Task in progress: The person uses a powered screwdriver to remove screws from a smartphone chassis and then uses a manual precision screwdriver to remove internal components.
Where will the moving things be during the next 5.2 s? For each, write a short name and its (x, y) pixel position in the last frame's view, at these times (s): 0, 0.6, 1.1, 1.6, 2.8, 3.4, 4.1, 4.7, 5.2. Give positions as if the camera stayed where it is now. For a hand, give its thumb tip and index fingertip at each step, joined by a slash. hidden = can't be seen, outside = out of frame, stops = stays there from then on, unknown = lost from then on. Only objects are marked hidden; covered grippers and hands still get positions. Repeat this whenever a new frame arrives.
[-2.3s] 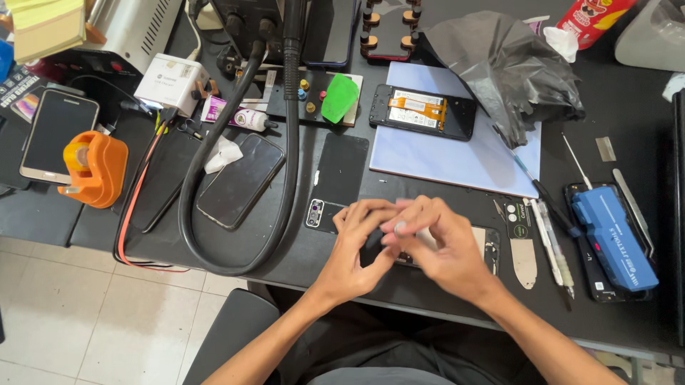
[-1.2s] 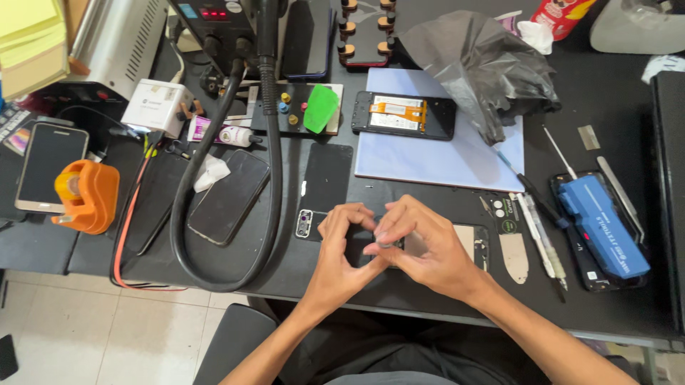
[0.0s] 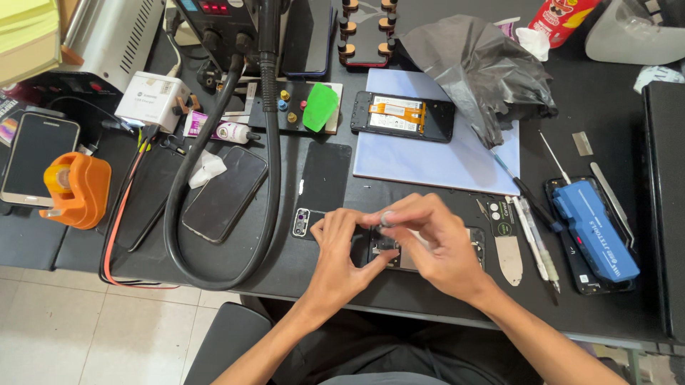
black and silver precision screwdriver: (385, 229) (410, 197) (394, 203) (391, 205) (389, 208) (387, 218) (381, 224) (378, 219) (375, 222)
left hand: (393, 256)/(375, 223) (353, 209)/(344, 209) (352, 199)/(346, 199) (360, 214)/(362, 206) (366, 228)/(375, 211) (372, 235)/(378, 222) (378, 240)/(375, 225) (378, 239)/(374, 217) (373, 238)/(369, 221)
right hand: (393, 234)/(392, 220) (423, 200)/(435, 187) (405, 204)/(409, 192) (391, 207)/(405, 196) (382, 212)/(397, 203) (375, 223)/(389, 212) (373, 230)/(386, 221) (379, 226)/(388, 217) (373, 238)/(384, 223)

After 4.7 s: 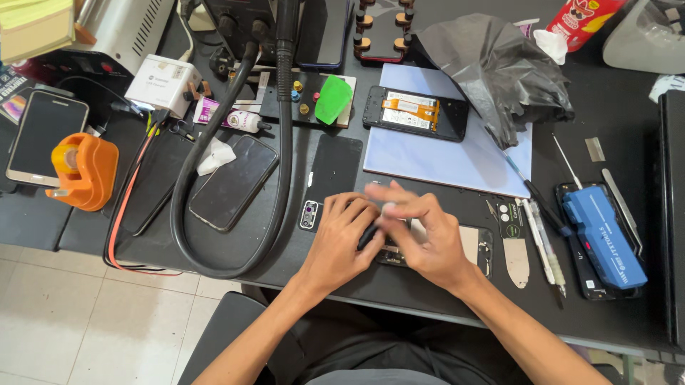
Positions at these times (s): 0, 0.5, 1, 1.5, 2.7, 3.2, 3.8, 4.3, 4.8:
black and silver precision screwdriver: (385, 215) (382, 219) (381, 224) (383, 223) (386, 210) (383, 213) (388, 213) (417, 200) (433, 186)
left hand: (383, 236)/(380, 214) (378, 234)/(375, 217) (375, 238)/(376, 218) (377, 236)/(377, 216) (380, 233)/(378, 214) (381, 233)/(378, 215) (378, 227)/(377, 214) (373, 216)/(369, 210) (338, 200)/(336, 200)
right hand: (386, 222)/(396, 213) (379, 234)/(391, 219) (371, 237)/(385, 220) (374, 230)/(385, 220) (387, 215)/(390, 204) (379, 221)/(388, 211) (387, 219)/(395, 206) (406, 216)/(445, 198) (426, 198)/(464, 177)

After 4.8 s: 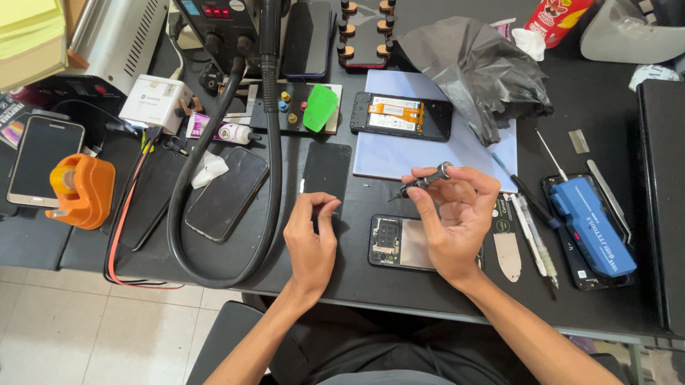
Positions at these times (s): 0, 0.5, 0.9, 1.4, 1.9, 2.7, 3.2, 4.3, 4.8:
black and silver precision screwdriver: (422, 182) (421, 184) (421, 185) (420, 187) (425, 245) (420, 243) (426, 248) (412, 263) (415, 259)
left hand: (332, 201)/(329, 201) (305, 204)/(309, 180) (325, 208)/(326, 179) (330, 206)/(331, 175) (390, 257)/(393, 204) (401, 271)/(395, 200) (401, 272)/(401, 212) (401, 270)/(400, 219) (401, 268)/(400, 222)
right hand: (415, 194)/(450, 171) (413, 196)/(447, 173) (413, 196)/(446, 172) (414, 203)/(446, 174) (421, 258)/(440, 236) (413, 257)/(435, 236) (407, 260)/(443, 242) (421, 273)/(426, 267) (416, 272)/(435, 262)

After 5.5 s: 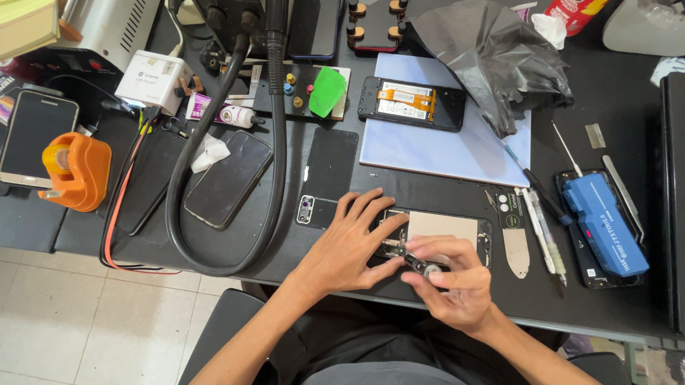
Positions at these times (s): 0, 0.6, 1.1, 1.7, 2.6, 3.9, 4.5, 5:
black and silver precision screwdriver: (421, 265) (422, 261) (423, 256) (418, 261) (424, 257) (442, 265) (442, 262) (428, 247)
left hand: (401, 264)/(404, 217) (401, 264)/(403, 217) (403, 264)/(403, 217) (401, 264)/(403, 217) (397, 254)/(399, 230) (393, 235)/(387, 226) (335, 189)/(331, 178) (360, 218)/(376, 194)
right hand: (407, 278)/(435, 268) (420, 262)/(439, 257) (424, 260)/(436, 250) (411, 268)/(431, 260) (413, 266)/(446, 249) (420, 258)/(439, 253) (421, 257)/(440, 253) (415, 260)/(452, 238)

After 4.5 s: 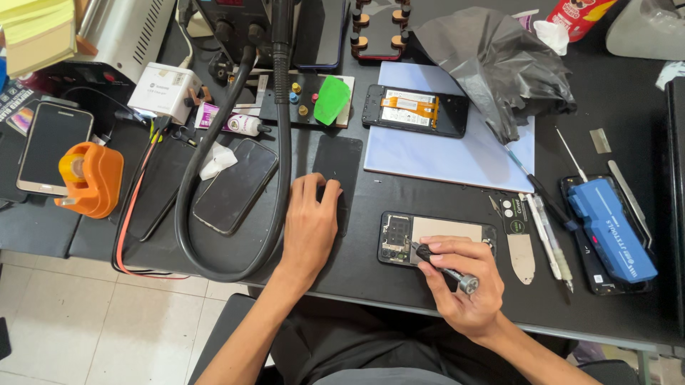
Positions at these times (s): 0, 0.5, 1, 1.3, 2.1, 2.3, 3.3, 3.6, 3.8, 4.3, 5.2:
black and silver precision screwdriver: (443, 267) (430, 252) (412, 255) (405, 256) (388, 259) (392, 257) (386, 251) stops
left hand: (338, 195)/(335, 184) (362, 224)/(378, 200) (364, 232)/(385, 207) (373, 233)/(386, 208) (379, 231)/(385, 209) (376, 234)/(385, 209) (371, 242)/(383, 228) stops
right hand: (423, 262)/(441, 258) (418, 266)/(453, 243) (404, 266)/(415, 241) (390, 268)/(414, 243) (380, 273)/(390, 254) (392, 266)/(395, 252) (392, 262)/(393, 258) (393, 265)/(394, 262) (380, 274)/(397, 261) (392, 265)/(395, 259) (392, 266)/(394, 256)

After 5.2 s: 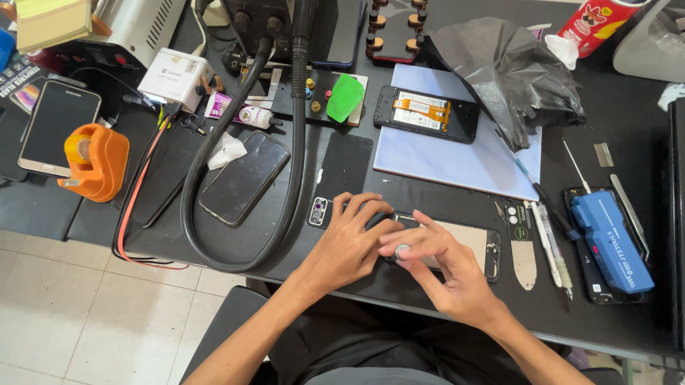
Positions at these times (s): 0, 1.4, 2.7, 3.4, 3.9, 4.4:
black and silver precision screwdriver: (398, 253) (496, 199) (509, 241) (524, 213) (521, 218) (527, 218)
left hand: (379, 245)/(395, 227) (343, 193)/(348, 179) (493, 286)/(486, 234) stops
right hand: (402, 264)/(407, 254) (507, 203)/(550, 197) (514, 249)/(523, 245) (522, 217)/(537, 211) (529, 226)/(540, 219) (509, 231)/(544, 217)

